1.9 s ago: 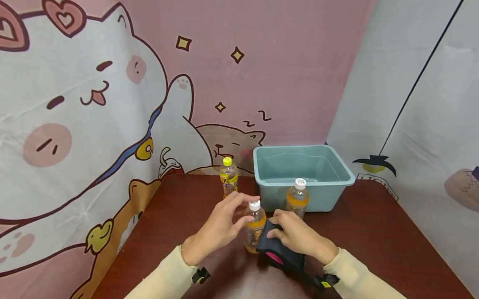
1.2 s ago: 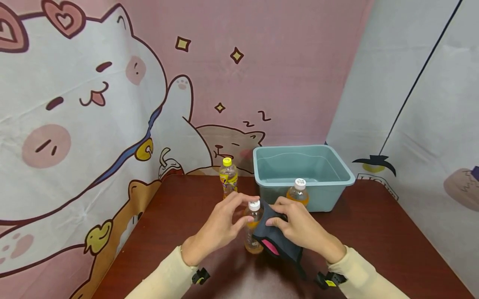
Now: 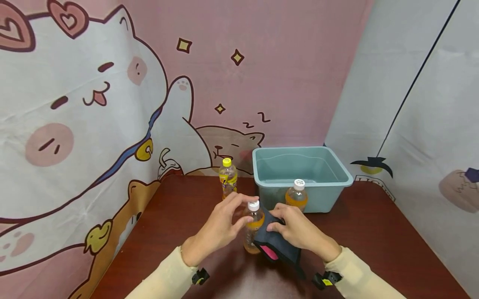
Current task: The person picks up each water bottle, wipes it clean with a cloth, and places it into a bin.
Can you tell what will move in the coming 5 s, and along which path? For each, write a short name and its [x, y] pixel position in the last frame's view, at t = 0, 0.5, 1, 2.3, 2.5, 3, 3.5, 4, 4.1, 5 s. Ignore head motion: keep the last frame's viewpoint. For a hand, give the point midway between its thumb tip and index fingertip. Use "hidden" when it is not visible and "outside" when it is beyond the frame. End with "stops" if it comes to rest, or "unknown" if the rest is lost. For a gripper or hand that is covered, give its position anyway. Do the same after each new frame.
dark gray and pink cloth: [277, 240] [278, 251] [280, 254] [273, 230] [275, 230] [280, 227] [279, 227] [275, 232] [276, 234] [277, 254]
right hand: [269, 224] [271, 241] [272, 241] [266, 211] [268, 211] [274, 210] [271, 211] [267, 214] [267, 215] [272, 244]

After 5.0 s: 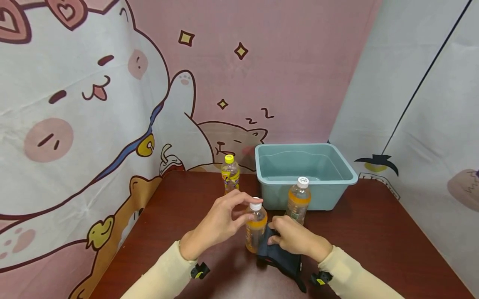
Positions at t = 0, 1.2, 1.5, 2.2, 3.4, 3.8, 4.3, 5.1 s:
dark gray and pink cloth: [280, 253] [276, 233] [273, 230] [271, 232] [276, 251] [273, 245] [274, 237] [274, 230]
right hand: [274, 243] [269, 213] [268, 209] [270, 213] [272, 239] [270, 230] [272, 223] [270, 210]

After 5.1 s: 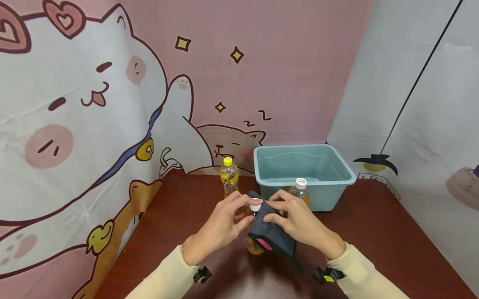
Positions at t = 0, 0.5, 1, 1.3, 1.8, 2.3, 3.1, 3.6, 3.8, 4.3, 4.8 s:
white-capped bottle with orange label: [251, 234] [251, 231] [254, 229] [255, 229] [255, 229] [252, 228] [250, 234] [252, 230] [253, 230] [256, 227] [255, 224]
dark gray and pink cloth: [272, 232] [274, 231] [278, 245] [281, 253] [281, 253] [278, 245] [275, 229] [278, 227] [280, 227] [285, 229] [288, 231]
right hand: [269, 211] [269, 214] [273, 233] [278, 242] [278, 242] [273, 231] [267, 212] [275, 212] [279, 212] [286, 214] [289, 216]

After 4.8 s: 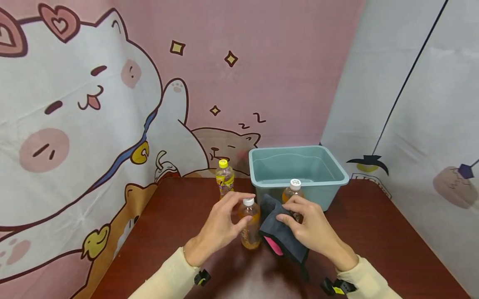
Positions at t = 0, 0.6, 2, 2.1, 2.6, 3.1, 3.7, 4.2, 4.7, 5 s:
white-capped bottle with orange label: [250, 224] [242, 214] [240, 198] [240, 198] [239, 193] [238, 186] stops
white-capped bottle with orange label: [293, 198] [293, 198] [293, 198] [293, 198] [293, 198] [293, 198] [290, 198] [274, 212] [255, 219] [248, 221]
dark gray and pink cloth: [283, 231] [282, 232] [282, 235] [283, 237] [293, 240] [297, 242] [301, 243] [303, 242] [302, 235] [292, 232]
left hand: [259, 209] [250, 198] [249, 182] [249, 181] [274, 181] [303, 184] [302, 188] [286, 194] [269, 200] [261, 202]
right hand: [283, 216] [283, 218] [282, 222] [284, 224] [294, 228] [298, 230] [305, 230] [305, 229] [304, 223] [294, 219]

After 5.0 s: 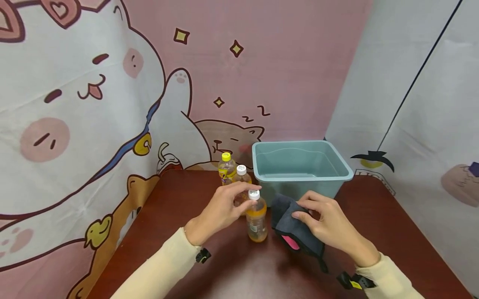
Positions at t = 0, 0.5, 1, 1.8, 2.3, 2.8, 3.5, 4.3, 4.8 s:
white-capped bottle with orange label: [256, 218] [252, 220] [250, 220] [251, 220] [249, 221] [250, 222] [247, 225] stops
dark gray and pink cloth: [296, 228] [277, 222] [268, 223] [271, 243] [272, 248] [269, 244] [268, 233] [262, 233] [264, 235]
right hand: [298, 215] [275, 208] [265, 205] [267, 228] [266, 239] [266, 227] [267, 210] [266, 212] [266, 219]

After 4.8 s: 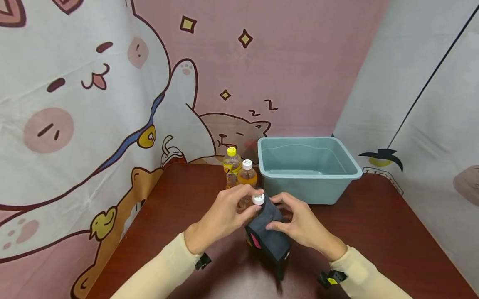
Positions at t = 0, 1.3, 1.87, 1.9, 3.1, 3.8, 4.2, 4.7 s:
dark gray and pink cloth: [269, 233] [277, 239] [280, 223] [280, 223] [287, 223] [284, 227] [283, 234] [285, 245]
right hand: [272, 217] [273, 217] [275, 206] [275, 206] [281, 207] [276, 209] [275, 219] [275, 235]

